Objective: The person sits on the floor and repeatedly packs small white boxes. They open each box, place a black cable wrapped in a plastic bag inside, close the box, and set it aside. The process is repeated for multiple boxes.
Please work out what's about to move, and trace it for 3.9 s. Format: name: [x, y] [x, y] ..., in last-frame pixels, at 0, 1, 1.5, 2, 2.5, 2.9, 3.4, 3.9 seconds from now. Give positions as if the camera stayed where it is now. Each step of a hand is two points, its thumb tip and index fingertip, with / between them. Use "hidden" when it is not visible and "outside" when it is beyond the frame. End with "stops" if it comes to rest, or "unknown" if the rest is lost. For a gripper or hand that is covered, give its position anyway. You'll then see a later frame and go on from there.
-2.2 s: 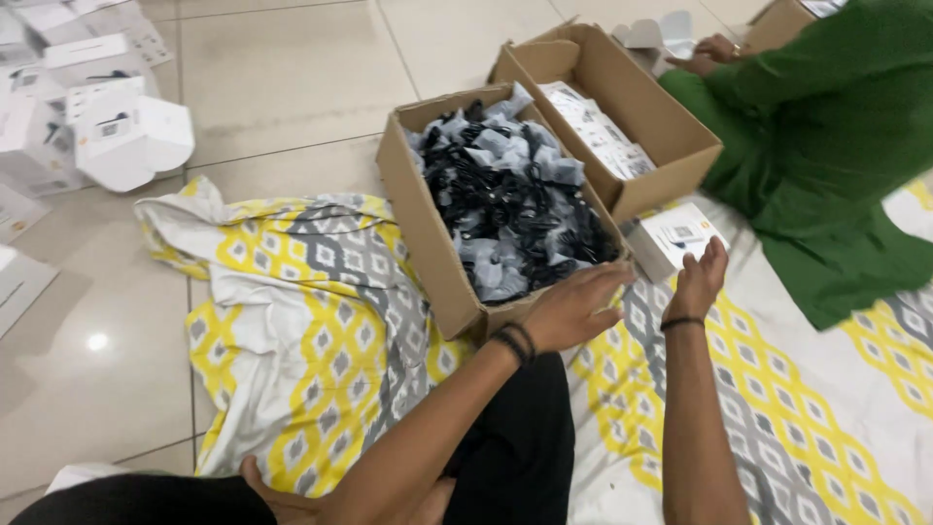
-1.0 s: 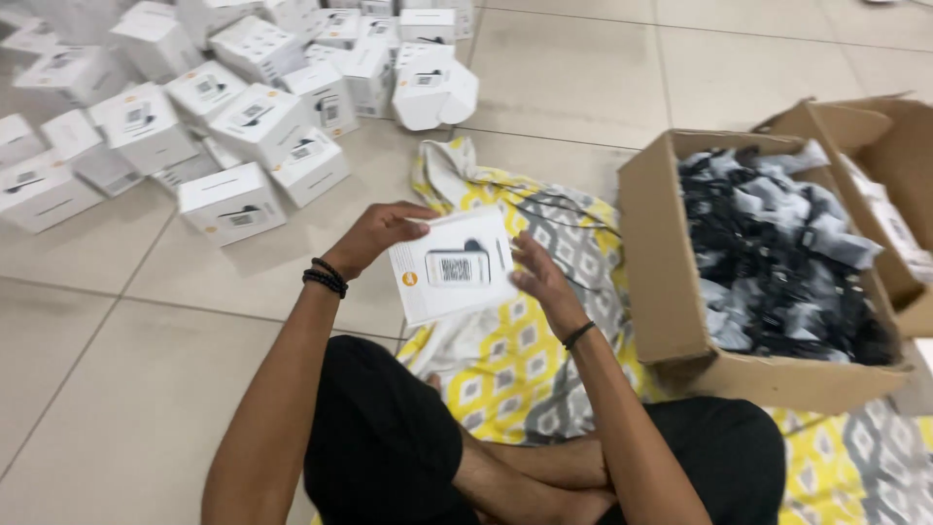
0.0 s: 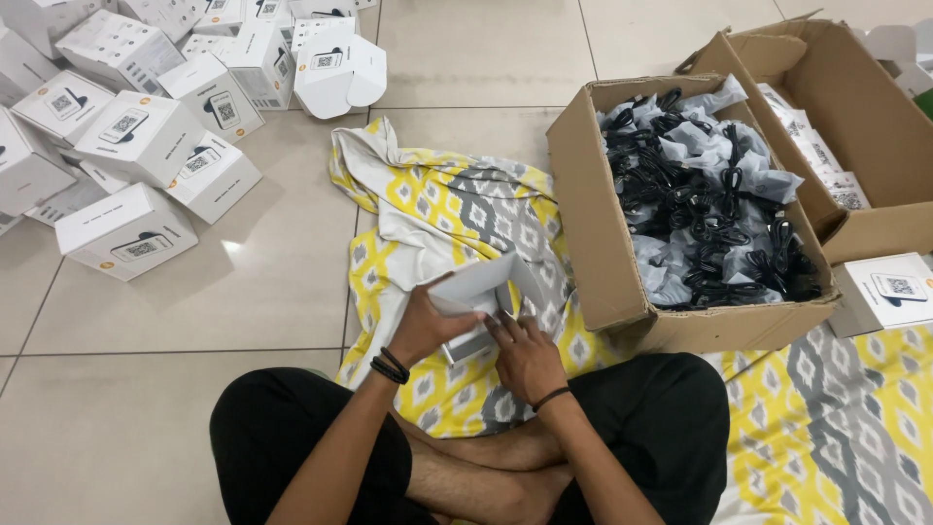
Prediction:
white cardboard insert: hidden [480, 310] [487, 306] [360, 236] [377, 270] [382, 283] stops
coiled black cable: hidden hidden hidden hidden hidden [719, 225] [747, 283] [613, 324]
left hand: [482, 318]/[474, 290] [471, 306]/[470, 267] [474, 324]/[481, 280] [376, 256]/[343, 223] [413, 274]/[400, 244] [608, 288]/[608, 271] [636, 247]/[637, 239] [596, 246]/[594, 220]
right hand: [503, 356]/[489, 315] [494, 369]/[492, 334] [496, 368]/[494, 334] [491, 368]/[495, 342] [473, 375]/[487, 335] [709, 248]/[717, 241] [756, 305]/[769, 306] [642, 336]/[641, 325]

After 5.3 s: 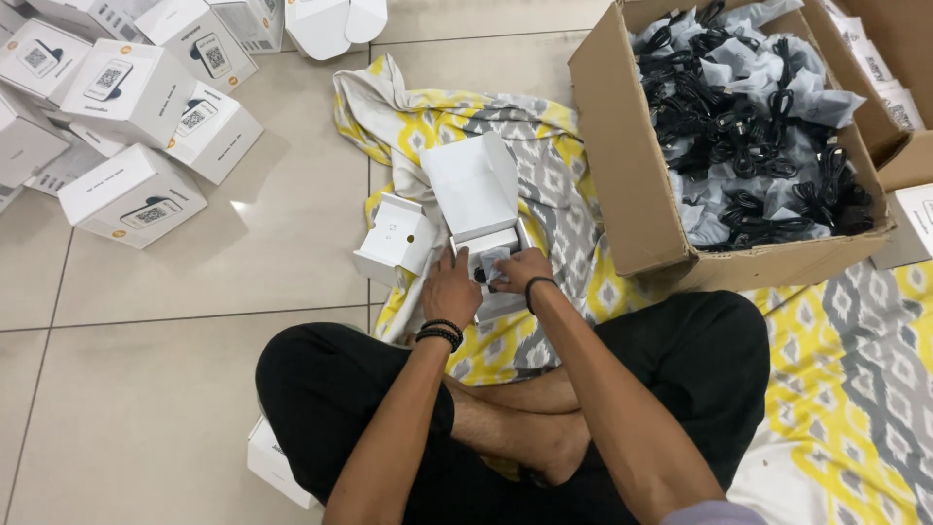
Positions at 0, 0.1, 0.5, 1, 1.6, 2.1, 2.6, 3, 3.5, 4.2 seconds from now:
white product box: [491, 265] [492, 265] [495, 261] [500, 259] [500, 259] [500, 259] [496, 250] [493, 257] [498, 241] [501, 254]
white cardboard insert: [395, 239] [395, 239] [395, 239] [396, 240] [504, 252] [502, 247] [499, 253] [498, 241] [497, 237] hidden
left hand: [471, 284]/[464, 248] [474, 287]/[464, 247] [477, 291]/[466, 250] [416, 265]/[388, 254] [476, 278]/[465, 249] [471, 275]/[468, 244] [474, 275]/[467, 261] [482, 269]/[480, 216] [425, 165]/[449, 168] [470, 236]/[456, 230]
right hand: [493, 260]/[498, 272] [489, 259]/[496, 268] [497, 257]/[502, 253] [408, 220]/[407, 186] [538, 250]/[540, 225] [537, 246]/[538, 221] [535, 259]/[535, 233] [539, 287]/[532, 230] [556, 153]/[521, 158] [535, 236]/[531, 214]

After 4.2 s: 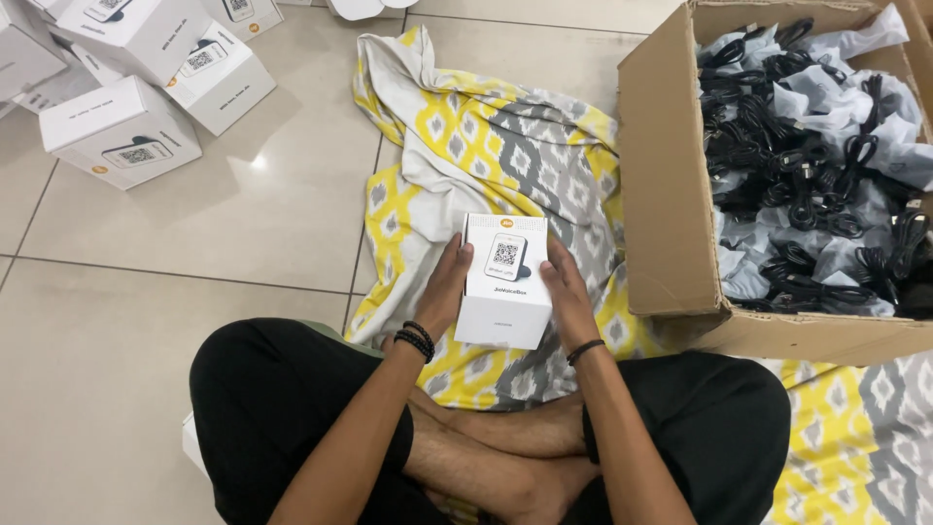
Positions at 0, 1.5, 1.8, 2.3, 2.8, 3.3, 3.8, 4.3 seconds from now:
white product box: [504, 279] [499, 282] [501, 276] [549, 283] outside hidden hidden hidden
white product box: [192, 443] [192, 443] [192, 443] hidden hidden hidden [150, 381] [176, 107]
left hand: [474, 253]/[461, 241] [452, 280]/[449, 261] [447, 279]/[446, 262] [509, 313]/[497, 280] outside [108, 484]/[67, 459] [181, 392]/[136, 359] [182, 119]/[196, 49]
right hand: [546, 265]/[547, 239] [578, 289]/[551, 256] [546, 289]/[550, 252] [584, 324]/[610, 259] outside [453, 296]/[435, 283] [271, 340]/[267, 292] [367, 116]/[408, 21]

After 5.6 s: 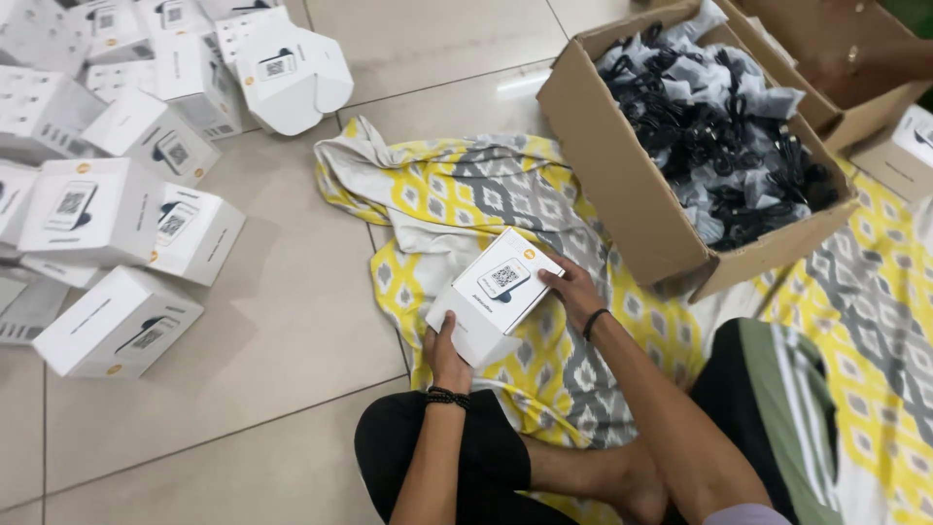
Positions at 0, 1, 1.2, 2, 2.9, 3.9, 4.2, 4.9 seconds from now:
white product box: [494, 296] [524, 305] [528, 325] [527, 330] [532, 326] [527, 334] stops
white cardboard insert: hidden hidden [520, 314] [541, 314] [408, 275] [398, 293] stops
coiled black cable: hidden hidden hidden hidden hidden [737, 274] [628, 276] [510, 341]
small item in translucent plastic bag: hidden hidden hidden hidden hidden [705, 43] [685, 144] [540, 355]
left hand: [448, 316]/[447, 311] [529, 315]/[548, 335] [509, 236]/[531, 241] [538, 330]/[531, 288] [422, 290]/[385, 281] [676, 91]/[682, 76] [606, 155]/[597, 165] [509, 332]/[514, 335]
right hand: [540, 275]/[539, 259] [540, 362]/[538, 350] [550, 374]/[535, 358] [559, 380]/[546, 368] [587, 352]/[578, 329] [725, 293]/[731, 284] [614, 289]/[611, 276] [532, 367]/[529, 312]

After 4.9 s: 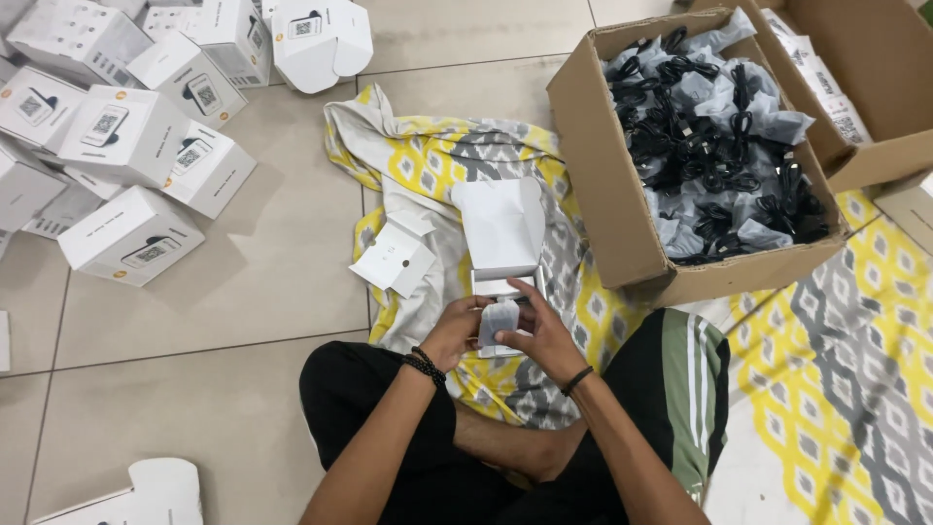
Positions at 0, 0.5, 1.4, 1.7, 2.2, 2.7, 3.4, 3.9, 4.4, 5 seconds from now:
white cardboard insert: [395, 255] [395, 255] [395, 255] [395, 255] [411, 243] [452, 234] [513, 291] [518, 297] [513, 304] [509, 293]
small item in translucent plastic bag: [499, 324] [513, 310] [508, 305] [496, 298] [500, 298] [500, 298] hidden hidden hidden hidden
left hand: [489, 305]/[493, 308] [487, 310]/[492, 282] [486, 319]/[490, 281] [433, 280]/[395, 248] [405, 283]/[386, 262] [452, 261]/[447, 219] [469, 288]/[469, 261] [479, 302]/[481, 284] [489, 322]/[485, 290] [492, 313]/[489, 279]
right hand: [500, 339]/[508, 288] [509, 311]/[509, 314] [515, 313]/[522, 294] [493, 307]/[495, 284] [434, 257]/[432, 224] [499, 290]/[499, 273] [545, 295]/[546, 252] [550, 310]/[555, 250] [545, 312]/[548, 265] [534, 302]/[547, 263]

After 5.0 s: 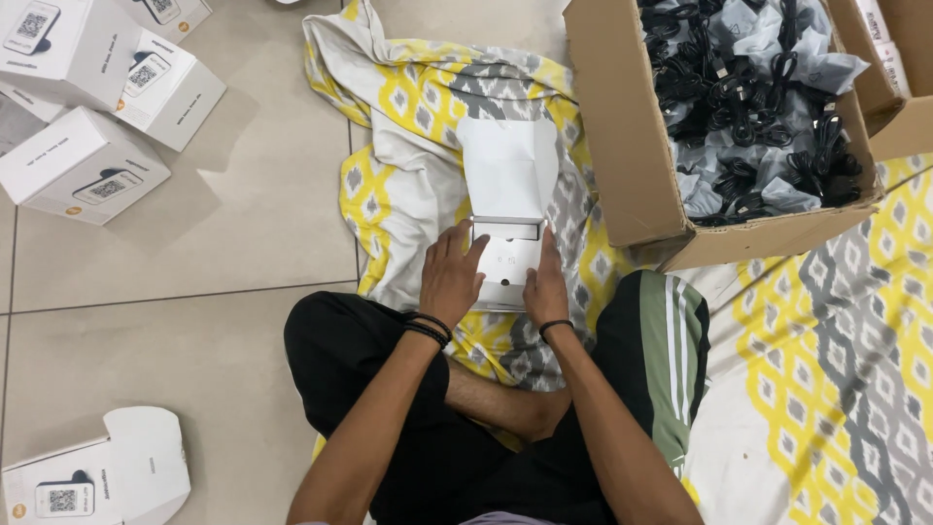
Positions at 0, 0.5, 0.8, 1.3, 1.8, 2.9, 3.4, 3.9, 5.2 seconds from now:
white product box: [504, 264] [504, 250] [513, 255] [513, 259] [507, 291] outside hidden hidden outside
white product box: [93, 475] [93, 475] [93, 475] [93, 475] [93, 475] [93, 475] [93, 475] [57, 524] [507, 276]
left hand: [486, 282]/[485, 245] [439, 167]/[465, 162] [456, 220]/[480, 217] [466, 269]/[463, 244] [459, 260]/[469, 251] [922, 273]/outside [198, 489]/[145, 486] [164, 512]/[74, 495] [453, 117]/[419, 77]
right hand: [532, 269]/[548, 229] [606, 178]/[554, 175] [576, 223]/[547, 216] [562, 270]/[557, 250] [566, 263]/[553, 258] outside [252, 380]/[239, 349] [195, 497]/[195, 457] [542, 279]/[554, 274]

